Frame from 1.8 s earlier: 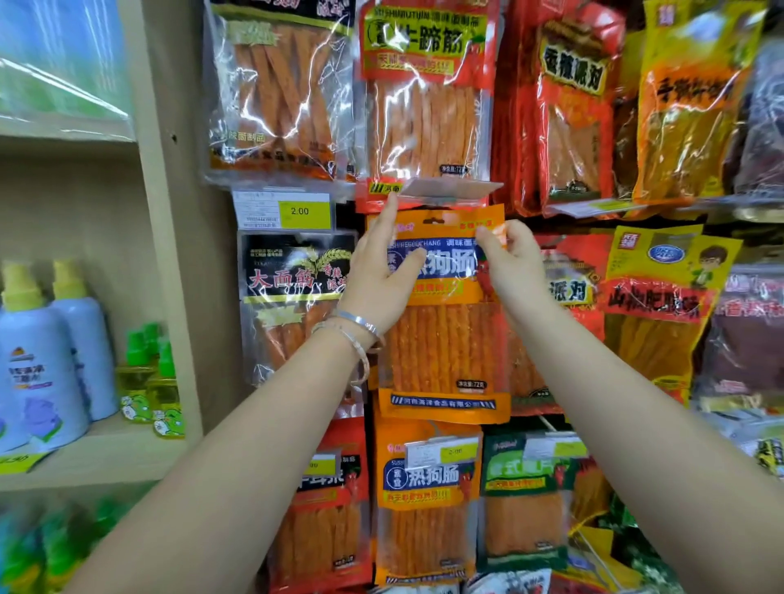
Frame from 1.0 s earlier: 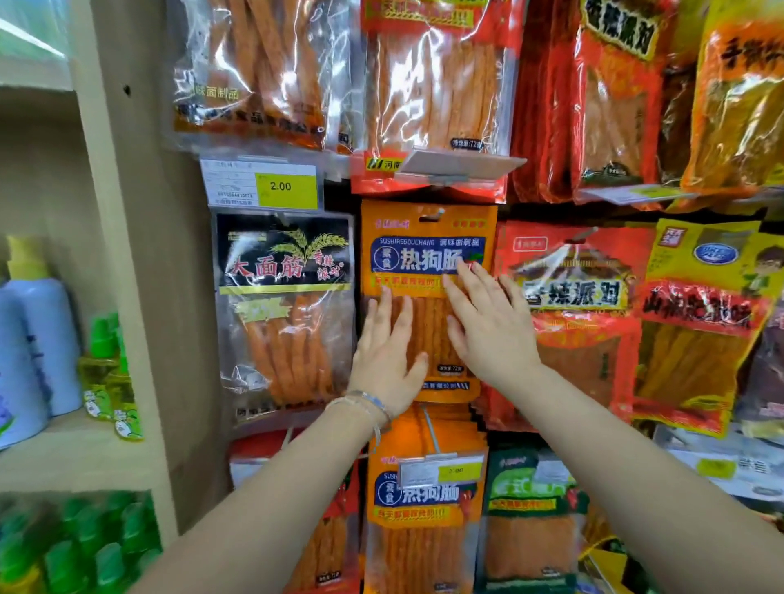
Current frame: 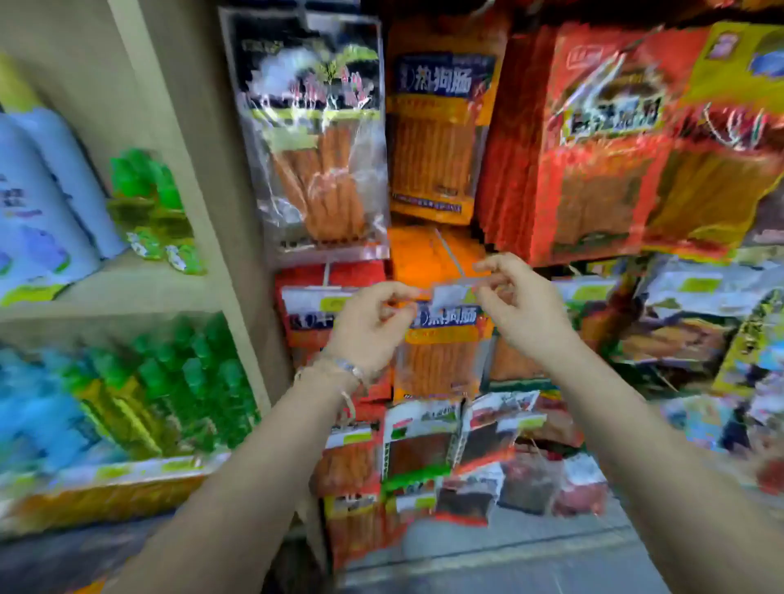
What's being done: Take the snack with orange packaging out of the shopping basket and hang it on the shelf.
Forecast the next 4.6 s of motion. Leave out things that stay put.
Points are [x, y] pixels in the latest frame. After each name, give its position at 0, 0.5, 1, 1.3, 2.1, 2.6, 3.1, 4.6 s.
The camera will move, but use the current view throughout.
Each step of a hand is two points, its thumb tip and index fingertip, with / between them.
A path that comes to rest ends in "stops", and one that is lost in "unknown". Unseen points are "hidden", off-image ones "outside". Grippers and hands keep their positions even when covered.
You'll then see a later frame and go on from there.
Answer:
orange snack packet: hidden outside outside outside outside outside outside [160, 587]
left hand: [409, 306]/[422, 296] outside outside outside outside outside outside outside/[63, 587]
right hand: [475, 285]/[470, 270] outside outside outside outside outside outside [351, 584]/outside

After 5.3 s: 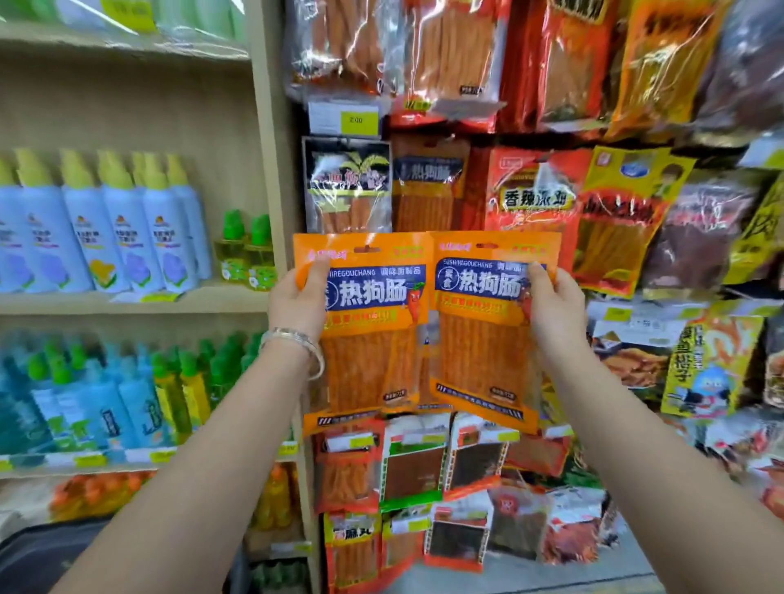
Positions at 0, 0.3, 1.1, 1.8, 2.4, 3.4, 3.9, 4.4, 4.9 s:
orange snack packet: [490, 328] [468, 242] [451, 202] [430, 144] hidden hidden hidden hidden hidden
orange snack packet: [364, 328] [372, 263] [379, 242] [457, 234] [450, 212] [424, 199] [425, 218] stops
left hand: [324, 254]/[333, 278] [336, 196]/[344, 219] [350, 172]/[352, 195] [404, 168]/[389, 138] [440, 158]/[424, 106] [431, 234]/[413, 203] [415, 330]/[418, 318] outside outside
right hand: [531, 263]/[517, 279] [507, 183]/[494, 194] [467, 170]/[472, 189] [482, 157]/[479, 165] [484, 143]/[486, 163] [454, 210]/[444, 185] [455, 302]/[452, 287] outside outside

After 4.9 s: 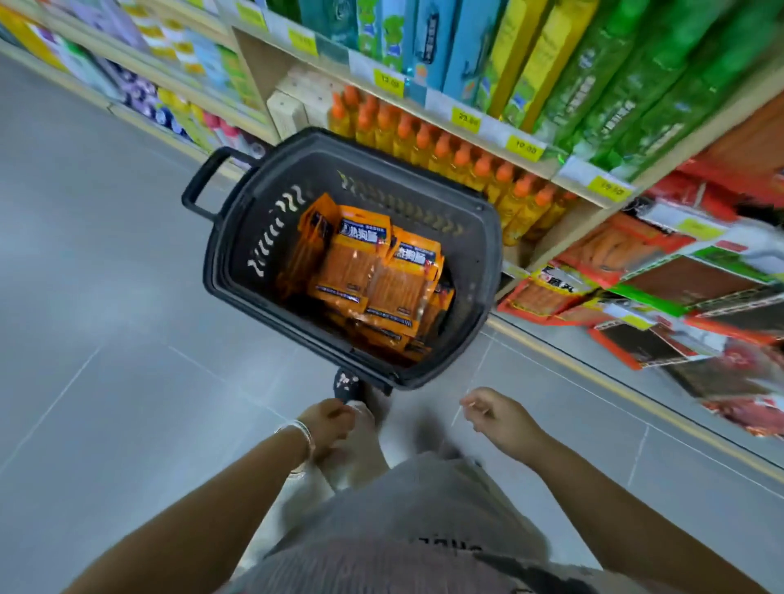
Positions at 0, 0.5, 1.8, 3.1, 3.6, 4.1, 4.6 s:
orange snack packet: [403, 282] [403, 282] [403, 280] [483, 250] outside hidden hidden
orange snack packet: [350, 260] [350, 260] [340, 292] [366, 226] [659, 241] outside outside
left hand: [348, 417]/[356, 420] [323, 281]/[331, 281] [326, 274]/[321, 286] [343, 207]/[332, 223] [765, 205]/[643, 190] unknown
right hand: [464, 409]/[461, 409] [387, 299]/[386, 301] [399, 284]/[407, 283] [499, 271]/[495, 265] outside unknown

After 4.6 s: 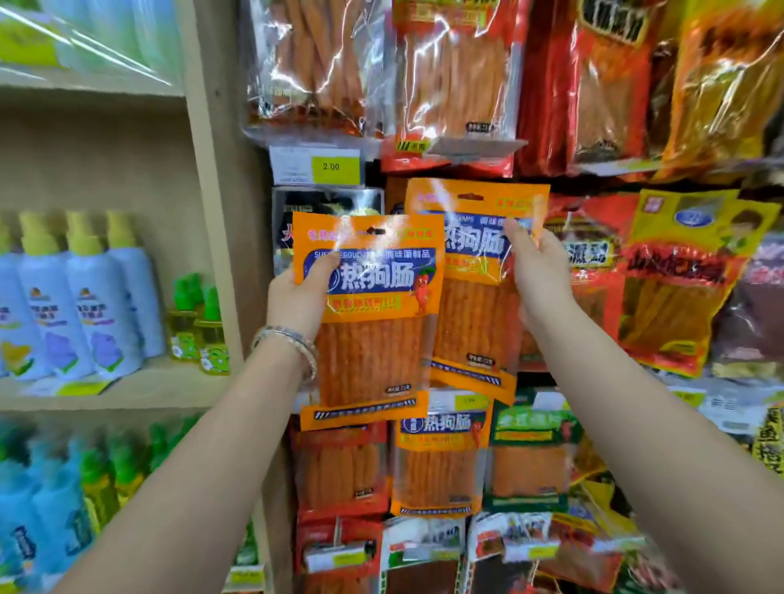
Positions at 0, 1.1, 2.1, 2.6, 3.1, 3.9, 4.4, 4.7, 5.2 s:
orange snack packet: [480, 288] [429, 180] hidden hidden hidden hidden hidden hidden hidden
orange snack packet: [365, 318] [422, 291] [455, 270] [438, 259] [428, 249] hidden hidden hidden hidden
left hand: [339, 250]/[328, 271] [395, 218]/[379, 233] [445, 263]/[427, 209] [442, 308]/[422, 255] [436, 307]/[416, 272] outside outside outside outside
right hand: [509, 219]/[495, 235] [467, 214]/[458, 238] [490, 217]/[514, 202] [478, 268]/[470, 242] [467, 266]/[450, 235] outside outside outside outside

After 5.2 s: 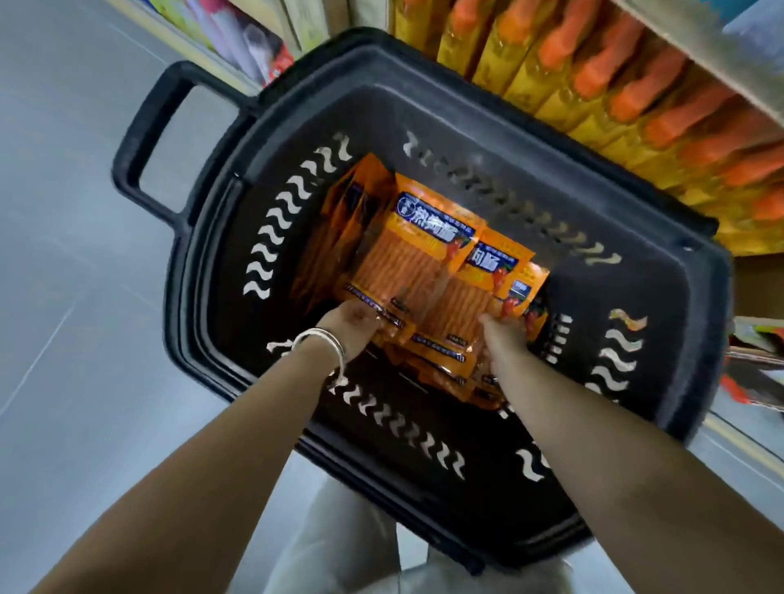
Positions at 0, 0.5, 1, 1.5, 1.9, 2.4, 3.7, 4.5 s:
orange snack packet: [466, 306] [498, 318] [487, 320] [491, 324] [548, 351] outside hidden hidden
orange snack packet: [407, 255] [412, 257] [382, 297] [371, 284] [375, 278] outside hidden hidden
left hand: [380, 318]/[379, 323] [377, 316]/[382, 312] [369, 292]/[364, 302] [369, 293]/[358, 288] [359, 279]/[341, 305] outside unknown
right hand: [479, 314]/[482, 317] [510, 329]/[516, 326] [481, 318]/[485, 316] [480, 330]/[490, 323] [591, 361]/[569, 369] outside unknown

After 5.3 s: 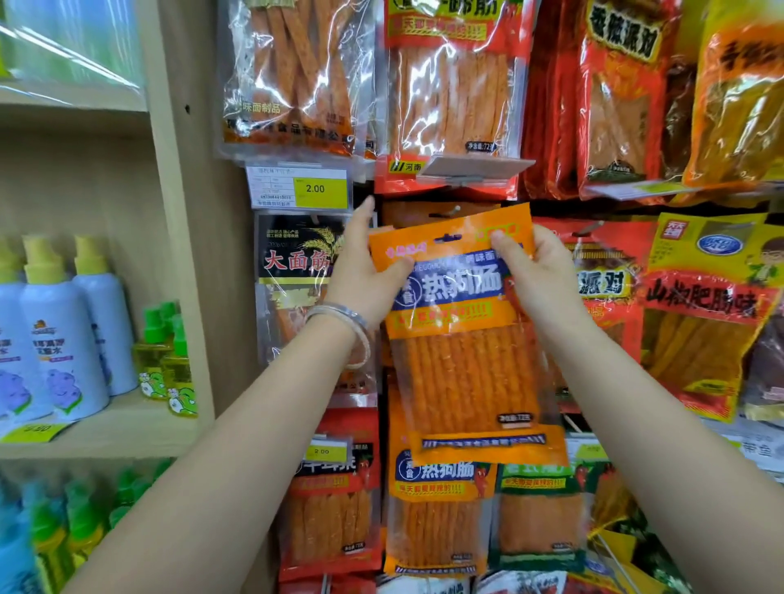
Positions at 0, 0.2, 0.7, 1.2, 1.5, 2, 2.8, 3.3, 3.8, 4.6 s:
orange snack packet: [466, 333] [469, 306] [454, 300] [434, 286] [428, 279] [429, 292] hidden hidden hidden hidden
left hand: [409, 255]/[379, 200] [435, 238]/[410, 161] [440, 296]/[422, 228] [440, 353]/[414, 291] [440, 347]/[410, 293] [439, 413]/[439, 391] unknown
right hand: [493, 231]/[485, 240] [510, 209]/[504, 221] [497, 237]/[516, 226] [476, 303]/[464, 273] [464, 295]/[449, 261] [474, 370]/[470, 356] outside outside outside outside

